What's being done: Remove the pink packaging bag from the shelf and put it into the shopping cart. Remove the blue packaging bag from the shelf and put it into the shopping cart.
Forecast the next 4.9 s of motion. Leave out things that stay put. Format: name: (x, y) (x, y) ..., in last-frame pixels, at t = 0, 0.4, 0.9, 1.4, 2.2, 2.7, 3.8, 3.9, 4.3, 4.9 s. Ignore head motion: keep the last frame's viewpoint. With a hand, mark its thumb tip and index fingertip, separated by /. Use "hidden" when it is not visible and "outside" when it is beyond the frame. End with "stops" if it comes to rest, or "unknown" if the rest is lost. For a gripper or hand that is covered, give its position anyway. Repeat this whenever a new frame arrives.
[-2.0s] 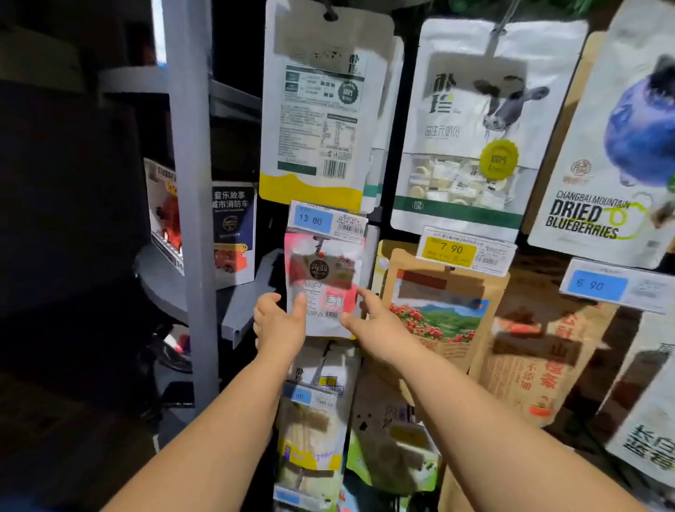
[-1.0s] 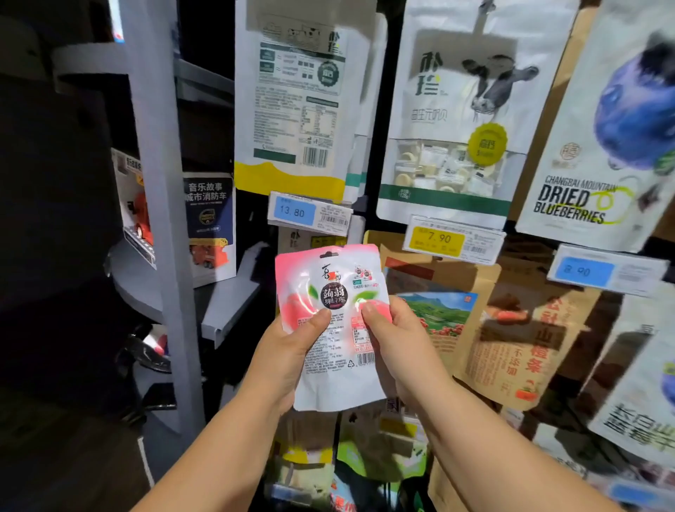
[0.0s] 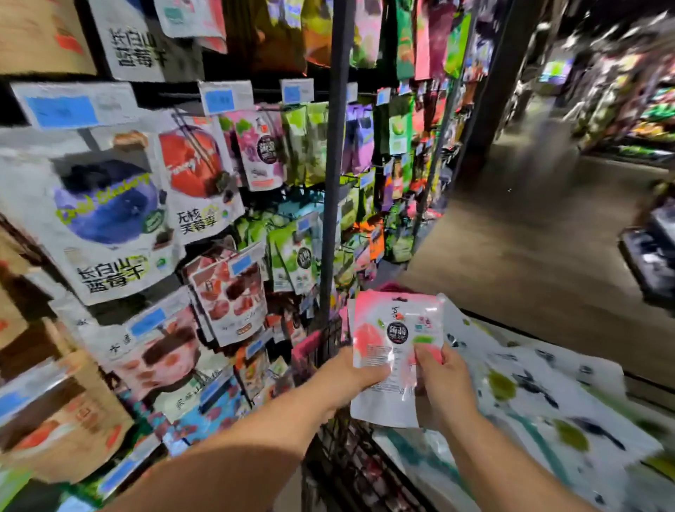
pink and white peach jelly pouch: (395, 358) (452, 392) (407, 379) (375, 403) hidden hidden hidden hidden hidden hidden
blueberry pouch with yellow script and Chinese title: (103, 214) (103, 214) (103, 214) (103, 214) (127, 216) (151, 222) (477, 374) (473, 374) (472, 375) hidden
left hand: (391, 369)/(388, 361) (445, 393)/(412, 378) (395, 377)/(368, 370) (362, 366)/(343, 360) (85, 225)/(30, 234) (107, 217)/(101, 218) (467, 363)/(437, 344) (463, 360)/(441, 346) (410, 350)/(402, 350) outside
right hand: (414, 349)/(414, 352) (473, 380)/(482, 357) (427, 366)/(424, 351) (381, 346)/(375, 341) (151, 191)/(176, 183) (182, 179)/(188, 190) (474, 347)/(489, 340) (470, 349)/(477, 352) (418, 333)/(422, 330) (53, 339)/(48, 321)

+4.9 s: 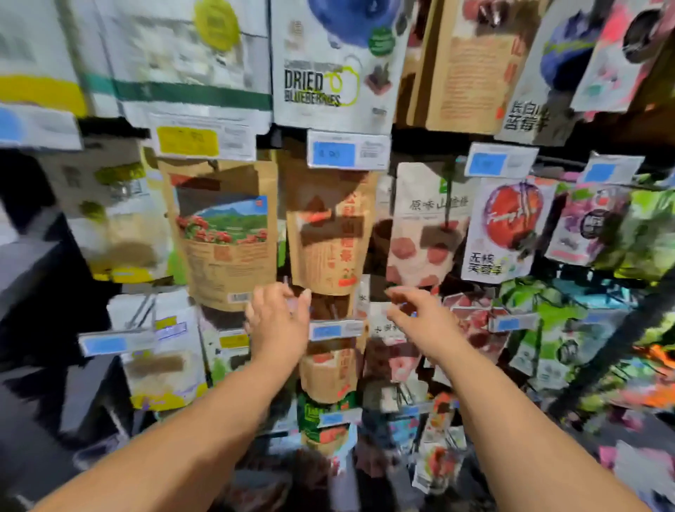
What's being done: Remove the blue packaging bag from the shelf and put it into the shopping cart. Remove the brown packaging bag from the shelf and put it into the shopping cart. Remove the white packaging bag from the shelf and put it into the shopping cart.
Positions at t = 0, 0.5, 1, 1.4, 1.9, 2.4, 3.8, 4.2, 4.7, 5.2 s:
brown paper pouch with landscape picture: (224, 232) (226, 235) (245, 252) (312, 262) (358, 291) (622, 446) hidden hidden hidden hidden
white pouch with black DRIED BLUEBERRIES title: (337, 51) (337, 51) (337, 51) (337, 51) (337, 51) (337, 51) (337, 51) (337, 51) (337, 51) outside
left hand: (301, 294)/(289, 300) (195, 223)/(161, 231) (223, 237)/(223, 236) (287, 259)/(284, 247) (332, 289)/(326, 274) (614, 461)/(590, 433) outside (623, 238)/(620, 262) (359, 28)/(351, 48) (304, 23)/(287, 41)
right hand: (384, 308)/(382, 293) (245, 231)/(250, 228) (276, 212)/(270, 215) (361, 228)/(369, 248) (406, 257)/(413, 274) outside outside (674, 238)/(654, 255) (437, 49)/(433, 72) (378, 45)/(381, 67)

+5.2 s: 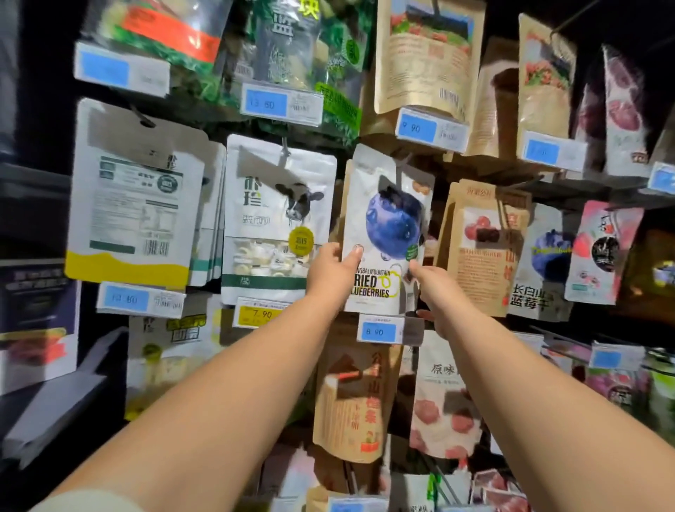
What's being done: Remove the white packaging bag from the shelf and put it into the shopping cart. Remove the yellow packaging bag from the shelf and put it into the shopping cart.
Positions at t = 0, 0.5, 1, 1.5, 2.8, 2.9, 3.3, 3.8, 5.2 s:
white pouch with black DRIED BLUEBERRIES title: (385, 230) (396, 232) (450, 254) outside outside outside outside outside outside
left hand: (359, 245)/(344, 250) (360, 230)/(360, 247) (449, 245)/(432, 247) (653, 507)/(649, 494) outside outside outside outside (124, 197)/(84, 195)
right hand: (410, 258)/(411, 266) (424, 234)/(419, 253) (505, 257)/(502, 276) outside outside outside outside outside (181, 217)/(207, 203)

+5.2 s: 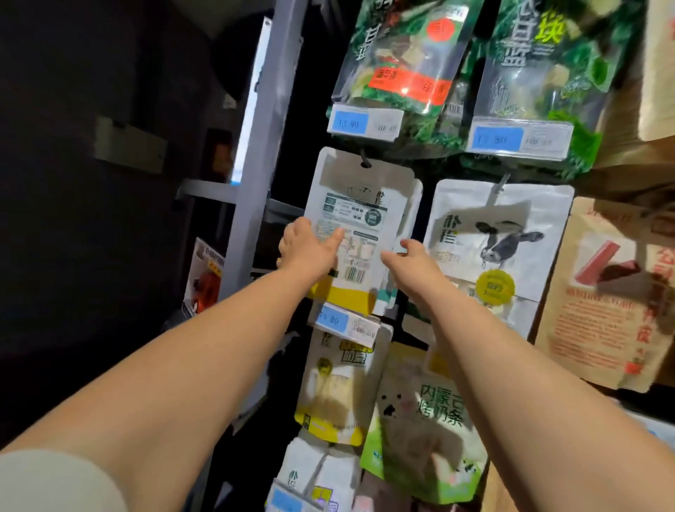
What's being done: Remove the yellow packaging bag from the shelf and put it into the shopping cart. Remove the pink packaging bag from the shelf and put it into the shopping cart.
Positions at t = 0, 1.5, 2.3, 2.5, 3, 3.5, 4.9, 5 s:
white pouch with yellow bottom band: (355, 230) outside hidden hidden hidden hidden hidden hidden
left hand: (340, 227)/(309, 223) outside unknown
right hand: (382, 248)/(401, 237) outside unknown

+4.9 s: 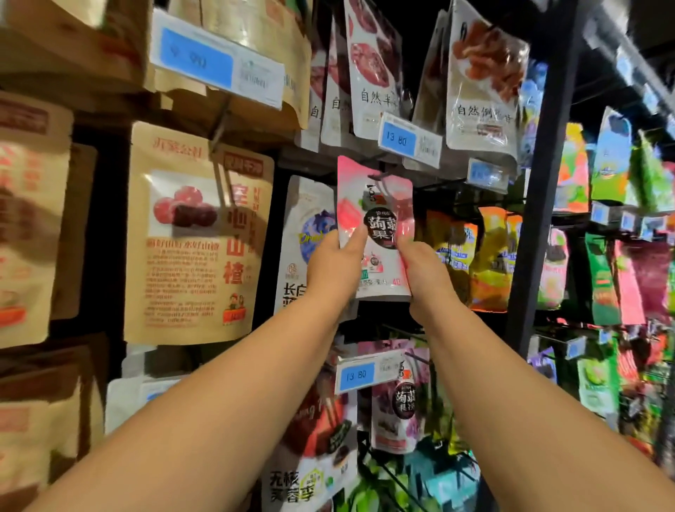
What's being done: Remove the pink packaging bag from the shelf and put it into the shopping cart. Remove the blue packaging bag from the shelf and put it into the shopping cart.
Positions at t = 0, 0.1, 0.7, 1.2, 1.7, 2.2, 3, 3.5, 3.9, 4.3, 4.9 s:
pink and white peach jelly pouch with large black circle: (377, 229) (389, 226) (561, 344) outside hidden hidden hidden hidden hidden hidden hidden
left hand: (361, 223)/(359, 237) (382, 220)/(376, 236) (579, 338)/(557, 337) outside unknown
right hand: (390, 236)/(380, 254) (403, 236)/(394, 252) (591, 341)/(579, 358) outside unknown

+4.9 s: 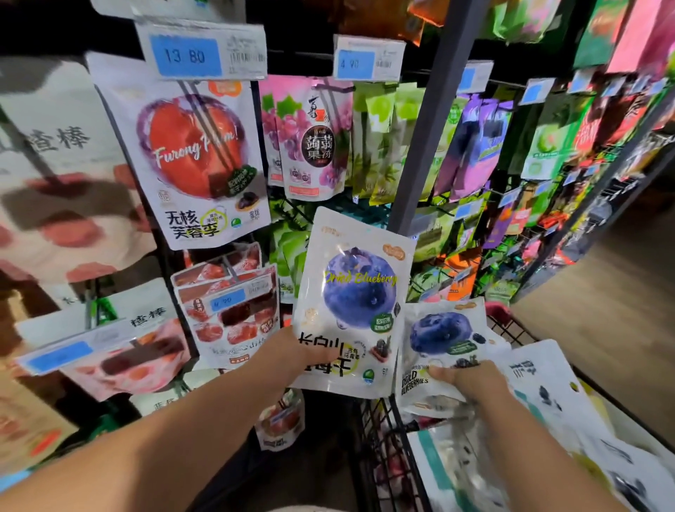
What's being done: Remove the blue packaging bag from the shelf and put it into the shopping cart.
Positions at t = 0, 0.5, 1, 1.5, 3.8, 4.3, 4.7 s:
blueberry pouch with yellow script and Chinese title: (351, 304) (335, 287) (272, 220) (328, 207) outside outside outside
white pouch with black DRIED BLUEBERRIES title: (445, 354) (460, 298) (399, 235) (450, 190) outside outside outside
left hand: (340, 355)/(336, 339) (320, 340)/(315, 325) (267, 280)/(265, 262) (317, 263)/(320, 241) outside outside outside
right hand: (425, 374)/(464, 373) (466, 317)/(471, 324) (422, 262)/(430, 264) (482, 218)/(487, 213) outside outside outside

